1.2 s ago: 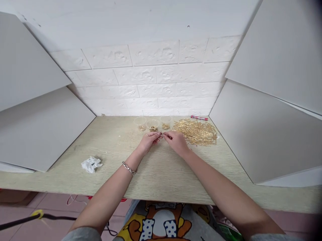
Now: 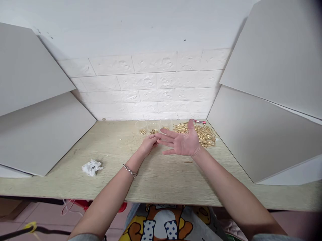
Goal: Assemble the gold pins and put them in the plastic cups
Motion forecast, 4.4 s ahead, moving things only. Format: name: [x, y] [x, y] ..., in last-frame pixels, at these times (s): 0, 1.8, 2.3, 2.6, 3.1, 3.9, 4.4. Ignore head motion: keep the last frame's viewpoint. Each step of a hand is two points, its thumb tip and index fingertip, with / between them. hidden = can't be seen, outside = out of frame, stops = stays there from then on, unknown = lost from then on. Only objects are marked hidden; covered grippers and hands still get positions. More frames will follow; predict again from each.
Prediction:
right hand: [184, 121]/[160, 130] [160, 141]/[157, 140] [177, 126]/[175, 125] [180, 124]/[178, 123] [193, 118]/[175, 124] [191, 120]/[171, 128] [182, 124]/[159, 131]

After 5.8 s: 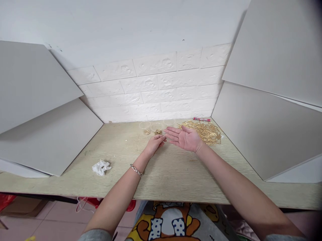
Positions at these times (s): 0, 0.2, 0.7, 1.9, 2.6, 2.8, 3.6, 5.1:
small gold pin: [166, 137] [166, 137] [166, 136] [175, 129] [177, 127] [177, 127] [176, 129] [173, 133]
left hand: [167, 137]/[166, 140] [167, 136]/[166, 140] [167, 137]/[166, 140] [157, 130]/[168, 132] [104, 126]/[122, 114] [87, 130]/[104, 114] [77, 135]/[90, 120] [102, 144]/[102, 141]
right hand: [181, 125]/[167, 128] [181, 125]/[167, 129] [167, 137]/[166, 134] [175, 129]/[174, 131] [178, 126]/[177, 128] [178, 126]/[177, 129] [177, 128]/[177, 131] [173, 133]/[174, 136]

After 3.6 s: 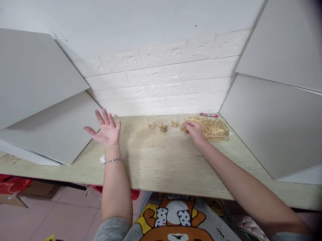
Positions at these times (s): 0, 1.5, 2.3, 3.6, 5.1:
crumpled white tissue: [103, 159] [103, 159] [113, 120] [108, 137] [105, 132]
left hand: [85, 126]/[97, 112] [108, 136]/[108, 133] [111, 117]/[110, 117] [101, 125]/[103, 134] [89, 130]/[100, 124]
right hand: [183, 123]/[183, 126] [179, 127]/[179, 131] [182, 126]/[181, 129] [181, 125]/[180, 128] [179, 127]/[178, 130]

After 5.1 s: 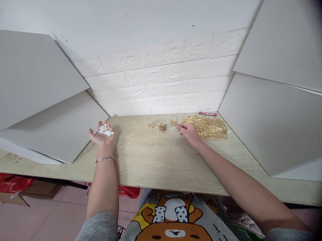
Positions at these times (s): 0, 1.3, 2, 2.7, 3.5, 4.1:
crumpled white tissue: [105, 131] [108, 136] [108, 135] [118, 130] [109, 173] [105, 176]
left hand: [90, 129]/[100, 124] [92, 130]/[101, 135] [97, 125]/[102, 134] [106, 120]/[112, 129] [78, 172]/[96, 178] [80, 174]/[93, 184]

